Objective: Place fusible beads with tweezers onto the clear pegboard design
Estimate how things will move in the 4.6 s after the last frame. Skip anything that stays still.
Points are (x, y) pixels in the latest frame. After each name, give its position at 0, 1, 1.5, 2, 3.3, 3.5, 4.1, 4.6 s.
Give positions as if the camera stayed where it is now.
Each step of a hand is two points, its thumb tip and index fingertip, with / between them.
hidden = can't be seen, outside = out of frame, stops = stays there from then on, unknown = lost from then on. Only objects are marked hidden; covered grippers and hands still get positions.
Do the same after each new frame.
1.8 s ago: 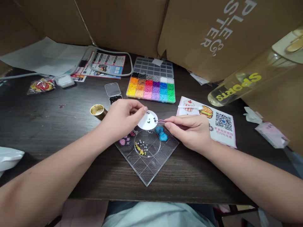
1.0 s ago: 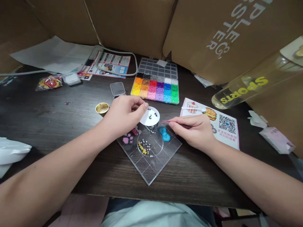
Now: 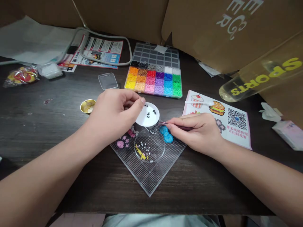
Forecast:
right hand: (168, 126)/(162, 129) (168, 126)/(164, 130) (168, 126)/(162, 128) (168, 125)/(162, 128) (168, 127)/(161, 130) (170, 126)/(163, 131) (169, 127)/(162, 124) (171, 123)/(164, 122)

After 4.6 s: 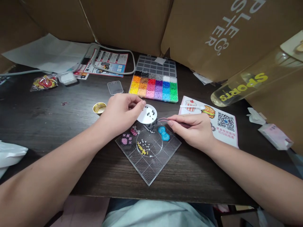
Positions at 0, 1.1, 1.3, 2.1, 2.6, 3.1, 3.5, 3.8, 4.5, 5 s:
left hand: (147, 103)/(145, 110) (143, 103)/(142, 110) (143, 105)/(142, 111) (144, 106)/(143, 113) (146, 106)/(144, 113) (147, 106)/(144, 113) (151, 108)/(148, 116) (148, 107)/(146, 114) (144, 105)/(143, 111) (143, 105)/(142, 111)

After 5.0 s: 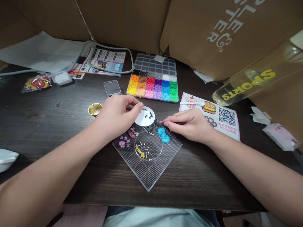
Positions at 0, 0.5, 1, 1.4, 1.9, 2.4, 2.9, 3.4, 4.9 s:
left hand: (142, 105)/(141, 112) (146, 107)/(143, 115) (147, 107)/(145, 115) (148, 107)/(145, 115) (148, 107)/(144, 117) (142, 104)/(140, 112) stops
right hand: (164, 124)/(160, 126) (166, 122)/(161, 123) (166, 123)/(161, 121) (168, 122)/(163, 119) (169, 124)/(163, 124) stops

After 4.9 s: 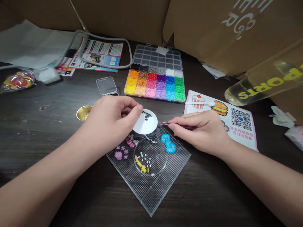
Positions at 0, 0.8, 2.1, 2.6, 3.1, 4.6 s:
pink tweezers: (174, 124) (174, 125) (177, 124) (174, 125) (175, 123) (173, 131)
right hand: (171, 126)/(165, 129) (170, 127)/(163, 130) (174, 127)/(167, 127) (170, 128)/(163, 127) (172, 127)/(165, 127) (167, 133)/(160, 135)

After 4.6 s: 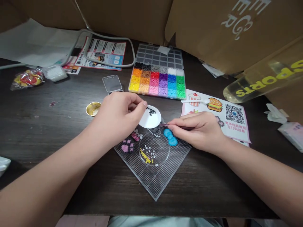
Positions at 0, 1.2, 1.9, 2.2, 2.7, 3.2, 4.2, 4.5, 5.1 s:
pink tweezers: (175, 125) (176, 122) (176, 126) (174, 126) (176, 126) (176, 119) (174, 126) (174, 120) (176, 124)
right hand: (169, 128)/(163, 129) (173, 124)/(167, 127) (169, 128)/(163, 127) (169, 128)/(163, 129) (170, 128)/(164, 130) (173, 122)/(169, 122) (168, 128)/(162, 131) (171, 122)/(166, 124) (172, 126)/(166, 126)

